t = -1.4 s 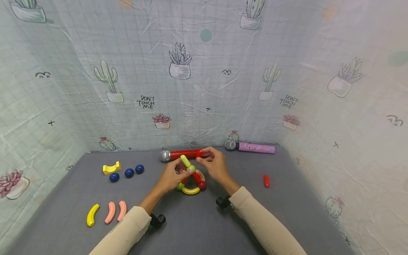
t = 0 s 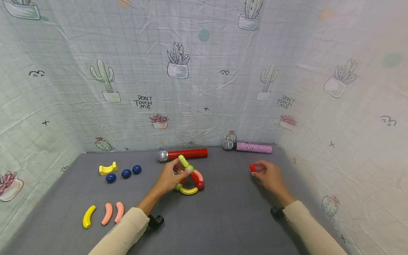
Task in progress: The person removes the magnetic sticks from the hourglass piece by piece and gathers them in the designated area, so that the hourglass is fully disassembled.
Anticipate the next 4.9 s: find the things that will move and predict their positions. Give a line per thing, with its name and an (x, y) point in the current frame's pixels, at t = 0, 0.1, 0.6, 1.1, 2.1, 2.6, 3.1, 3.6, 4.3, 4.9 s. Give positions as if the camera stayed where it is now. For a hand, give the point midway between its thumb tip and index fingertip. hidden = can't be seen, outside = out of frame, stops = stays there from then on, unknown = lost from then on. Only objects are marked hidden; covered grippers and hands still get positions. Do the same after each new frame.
short red magnetic stick: (252, 168) (254, 170) (254, 173) (255, 173) stops
short lime magnetic stick: (183, 161) (183, 161) (184, 161) (183, 161) (192, 159) (193, 158) (204, 157) (229, 161) (249, 171) (249, 171)
right hand: (252, 170) (253, 172) (253, 171) (237, 166) (193, 160) (191, 157) (201, 155) (227, 158) (246, 168) (233, 163)

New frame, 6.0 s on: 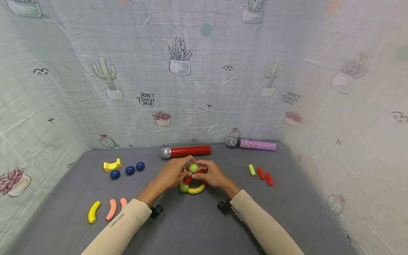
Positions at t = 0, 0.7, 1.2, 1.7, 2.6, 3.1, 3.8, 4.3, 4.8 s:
green magnetic ball: (194, 169) (193, 169) (191, 168) (185, 167) (121, 166) (99, 175) (102, 174) stops
left hand: (192, 170) (193, 170) (191, 169) (186, 169) (121, 167) (98, 175) (102, 168) (145, 167) (180, 183)
right hand: (190, 172) (190, 172) (191, 172) (190, 173) (191, 172) (191, 173) (192, 173) (198, 176) (199, 178)

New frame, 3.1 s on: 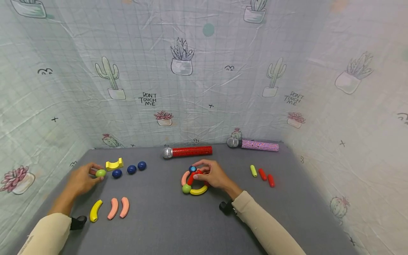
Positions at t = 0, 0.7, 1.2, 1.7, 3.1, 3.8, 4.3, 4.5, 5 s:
short red magnetic stick: (199, 172) (199, 172) (200, 173) (201, 175) (230, 165) (246, 169) (248, 171) stops
left hand: (100, 174) (104, 167) (146, 166) (181, 183) (187, 188) stops
right hand: (192, 173) (193, 173) (199, 176) (200, 178) (229, 167) (246, 170) (225, 169) (211, 170) (194, 171)

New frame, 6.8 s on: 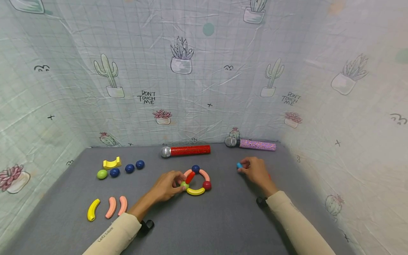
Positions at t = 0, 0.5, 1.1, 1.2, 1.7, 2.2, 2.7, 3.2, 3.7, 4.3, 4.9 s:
short red magnetic stick: (190, 177) (190, 177) (189, 178) (189, 178) (188, 178) (206, 169) (231, 170) (238, 172) stops
right hand: (238, 167) (229, 166) (192, 173) (189, 174) (188, 174) (206, 166) (227, 166) (233, 167) (211, 171) (190, 190) (191, 188)

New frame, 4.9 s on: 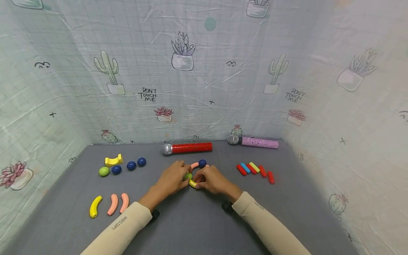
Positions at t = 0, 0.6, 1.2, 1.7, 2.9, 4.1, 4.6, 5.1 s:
curved yellow magnetic stick: (193, 184) (198, 185) (198, 186) (177, 186) (133, 195) (129, 198) stops
red magnetic ball: hidden hidden (206, 181) (202, 182) (197, 184) (187, 184) (174, 174) (157, 158)
curved pink magnetic stick: hidden (212, 173) (208, 168) (209, 175) (207, 178) (198, 185) (194, 185) (193, 186)
dark blue magnetic ball: (202, 164) (203, 163) (203, 163) (204, 163) (207, 168) (206, 175) (205, 177) (204, 180)
curved pink magnetic stick: (194, 165) (194, 162) (192, 162) (194, 161) (198, 161) (202, 164) stops
green magnetic ball: (188, 176) (186, 172) (184, 168) (184, 165) (187, 163) (195, 161) (198, 161) (199, 162)
left hand: (188, 177) (191, 176) (197, 187) (181, 186) (136, 198) (190, 187) (176, 178) (159, 160)
right hand: (192, 186) (201, 179) (204, 182) (202, 176) (204, 172) (202, 178) (201, 180) (201, 182)

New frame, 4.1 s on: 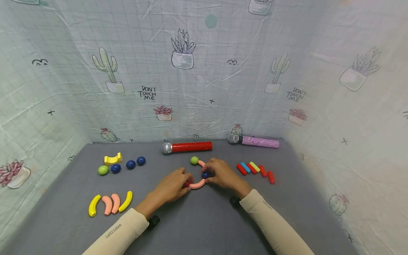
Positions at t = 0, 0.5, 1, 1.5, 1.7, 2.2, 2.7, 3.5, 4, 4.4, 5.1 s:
red magnetic ball: (187, 184) (174, 174) (156, 157) (155, 155) stops
curved pink magnetic stick: (198, 185) (194, 185) (192, 186) (192, 186) (192, 186) (190, 186) (194, 184) (160, 187) (141, 192) (140, 194) (139, 197)
dark blue magnetic ball: (206, 175) (205, 177) (204, 179) (203, 180) (203, 180) (202, 180) (201, 180) (199, 182) (197, 184) (190, 186) (183, 185)
curved pink magnetic stick: (201, 164) (204, 164) (204, 165) (204, 165) (204, 165) (203, 166) (205, 167) (207, 173) (206, 177) (200, 184) (194, 189)
green magnetic ball: (194, 160) (198, 161) (199, 162) (199, 162) (199, 162) (198, 162) (201, 162) (204, 163) (206, 167) (206, 172) (205, 179)
left hand: (190, 187) (176, 177) (158, 160) (156, 157) (156, 156) (181, 176) (194, 186) (164, 188) (145, 192) (171, 187) (187, 189)

